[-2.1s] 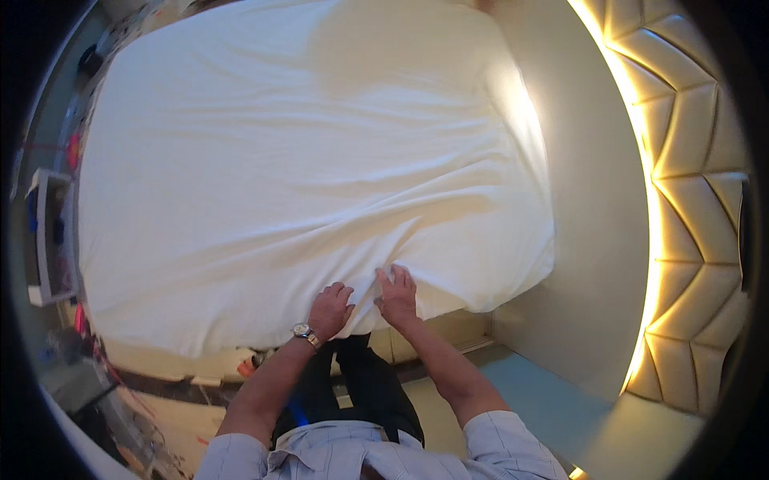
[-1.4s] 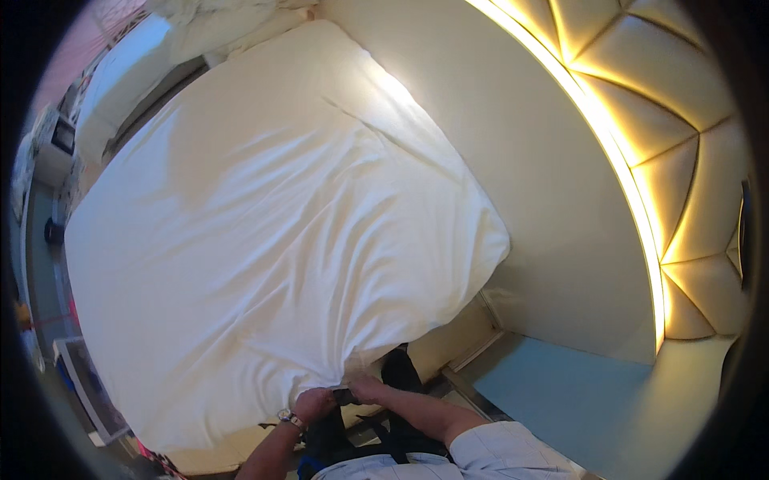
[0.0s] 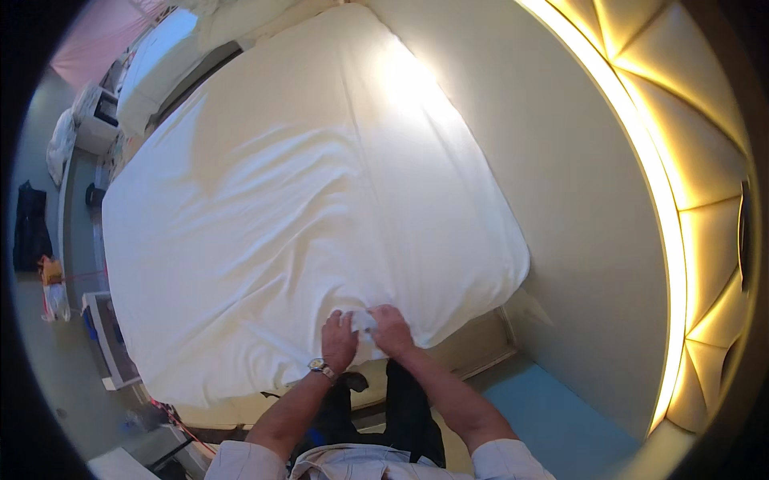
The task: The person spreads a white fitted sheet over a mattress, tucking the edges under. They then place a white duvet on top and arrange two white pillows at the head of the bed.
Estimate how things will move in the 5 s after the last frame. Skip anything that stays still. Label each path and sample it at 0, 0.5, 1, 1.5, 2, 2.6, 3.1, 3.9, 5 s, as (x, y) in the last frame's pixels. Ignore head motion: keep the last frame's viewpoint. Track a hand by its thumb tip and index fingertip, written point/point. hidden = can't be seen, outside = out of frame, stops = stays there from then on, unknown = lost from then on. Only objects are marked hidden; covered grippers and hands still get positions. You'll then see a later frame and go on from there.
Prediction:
white fitted bed sheet: (312, 216) (279, 225) (256, 227) (231, 263) (207, 294) (199, 297) (182, 307) (165, 302) (147, 303)
left hand: (356, 332)/(350, 313) (318, 340)/(313, 340) (284, 357)/(275, 348) (258, 369)/(256, 366) (218, 390)/(207, 384) (212, 409)/(211, 408) (175, 386)/(165, 378) (159, 390)/(156, 386) (152, 398)/(153, 397)
right hand: (371, 328)/(370, 310) (344, 343)/(348, 342) (311, 355)/(312, 347) (275, 365)/(269, 353) (223, 388)/(215, 374) (214, 400)/(214, 399) (179, 379)/(170, 366) (165, 390)/(163, 385) (152, 390)/(154, 389)

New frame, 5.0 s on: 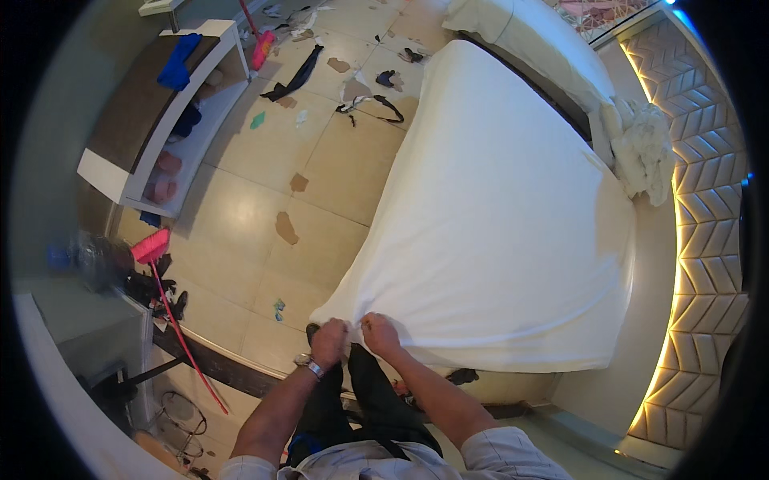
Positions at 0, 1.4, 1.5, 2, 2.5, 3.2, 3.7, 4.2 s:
white fitted bed sheet: (493, 228) (520, 244) (526, 249) (503, 288) (484, 296) (500, 289) (505, 221) (505, 221)
left hand: (344, 333)/(344, 330) (363, 264)/(370, 257) (371, 268)/(379, 263) (372, 256)/(363, 253) (369, 243)/(364, 240) (367, 202)/(362, 198) (350, 199)/(345, 201) (376, 97)/(374, 100)
right hand: (362, 321)/(366, 320) (371, 305)/(357, 301) (367, 297)/(352, 293) (358, 300)/(349, 294) (355, 301)/(350, 295) (350, 257)/(346, 256) (351, 225)/(348, 226) (371, 131)/(367, 133)

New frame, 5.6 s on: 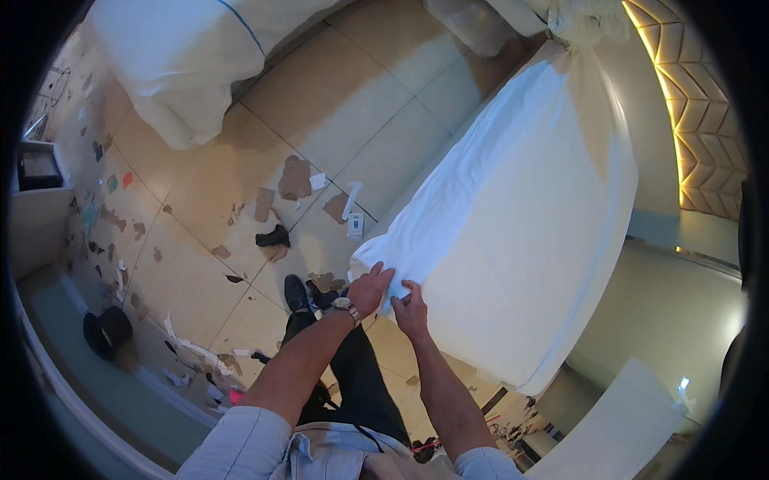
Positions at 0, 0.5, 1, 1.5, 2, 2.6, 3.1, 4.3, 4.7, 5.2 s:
white fitted bed sheet: (517, 228) (527, 218) (526, 214) (496, 228) (496, 228) (496, 228) (650, 81) (647, 62) (662, 64) (662, 64)
left hand: (382, 283)/(390, 270) (349, 284)/(351, 279) (310, 259)/(306, 259) (377, 135)/(375, 133) (447, 74)/(443, 73) (529, 53)/(526, 53) (546, 63)/(541, 64) (514, 49)/(509, 49) (512, 42)/(507, 40) outside
right hand: (393, 297)/(405, 282) (357, 296)/(354, 300) (343, 266)/(336, 270) (387, 181)/(377, 181) (480, 110)/(474, 109) (528, 70)/(522, 68) (547, 76)/(542, 77) (530, 44)/(534, 51) (553, 45)/(550, 52) outside

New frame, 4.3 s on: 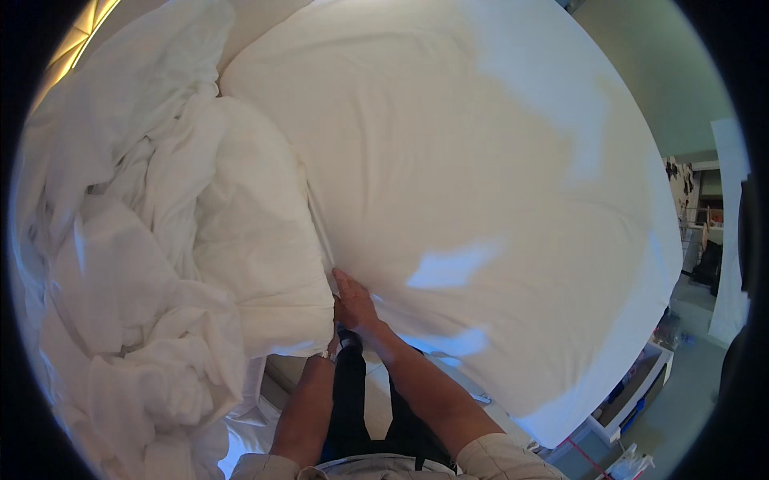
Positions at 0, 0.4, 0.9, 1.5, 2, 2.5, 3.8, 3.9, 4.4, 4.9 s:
white fitted bed sheet: (469, 204) (455, 81) stops
crumpled white sheet: (126, 324) (126, 324) (79, 336) (126, 277) (636, 205) (658, 279) (620, 257) stops
white duvet cover: (264, 234) (264, 234) (264, 234) (264, 234) (264, 234) (264, 234) (262, 192) (259, 199) (340, 114) (340, 172)
white quilted duvet: (108, 132) (108, 132) (108, 132) (108, 132) (108, 132) (108, 132) (78, 269) stops
left hand: (339, 296)/(336, 294) (340, 329)/(332, 322) (195, 457)/(136, 452) (129, 338)/(114, 318) (644, 238)/(650, 205) (609, 335)/(613, 314) (117, 378)/(88, 371) (101, 389)/(71, 382) (419, 298)/(395, 244) (244, 337)/(194, 292)

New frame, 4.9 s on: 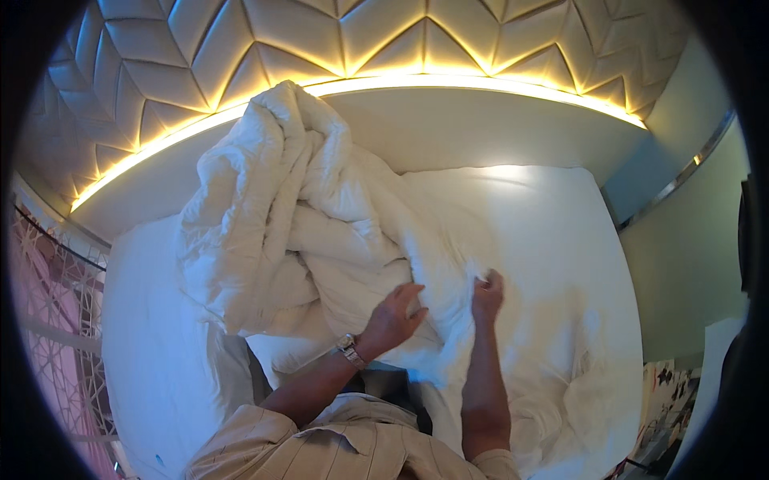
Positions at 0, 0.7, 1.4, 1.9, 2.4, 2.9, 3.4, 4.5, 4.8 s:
white duvet cover: (439, 282) (498, 343) stops
white quilted duvet: (270, 204) (273, 196) (534, 258) (606, 419) (551, 354) stops
white pillow: (288, 294) (288, 294) (288, 294) (288, 294) (288, 294) (288, 294) (298, 263) (335, 308) (323, 314)
crumpled white pillowcase: hidden hidden hidden (312, 235) (312, 235) (312, 235) (294, 236) (342, 289) (328, 288)
left hand: (424, 312)/(420, 288) (251, 254)/(236, 241) (565, 347)/(575, 327) (598, 437)/(612, 421) (525, 356)/(531, 344) (302, 270)/(288, 251) (233, 288)/(216, 304) (304, 286)/(280, 255) (290, 283)/(285, 277)
right hand: (477, 280)/(489, 270) (273, 203)/(280, 199) (643, 328)/(648, 316) (644, 440)/(645, 446) (566, 306)/(570, 297) (319, 263)/(346, 233) (313, 251)/(343, 248) (374, 320)/(376, 311) (354, 305)/(354, 297)

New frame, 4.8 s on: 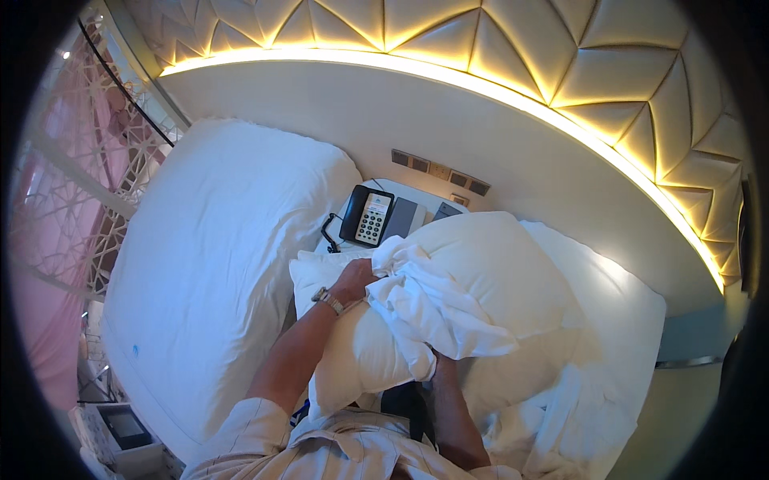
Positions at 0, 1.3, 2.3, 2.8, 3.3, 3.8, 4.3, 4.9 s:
white pillow: (402, 324) (202, 297) (214, 265) (214, 265) (214, 265) hidden hidden hidden
crumpled white pillowcase: (427, 306) (207, 265) (223, 247) hidden hidden hidden hidden hidden
white pillow: (511, 276) (511, 276) (426, 308) (239, 208) (216, 250) (236, 240) stops
flat white pillowcase: (312, 270) (312, 270) (312, 270) (312, 270) (312, 270) (312, 270) (372, 301) (200, 203)
left hand: (387, 279)/(382, 268) (169, 268)/(157, 252) (399, 267)/(396, 264) (190, 218)/(192, 213) (160, 246)/(151, 241) (364, 303)/(362, 292) (359, 284)/(372, 293) (157, 235)/(160, 239)
right hand: (439, 332)/(438, 319) (263, 268)/(276, 252) (464, 336)/(464, 332) (272, 218)/(277, 219) (224, 248)/(238, 240) (431, 304)/(452, 299) (348, 315)/(346, 312) (271, 276)/(272, 270)

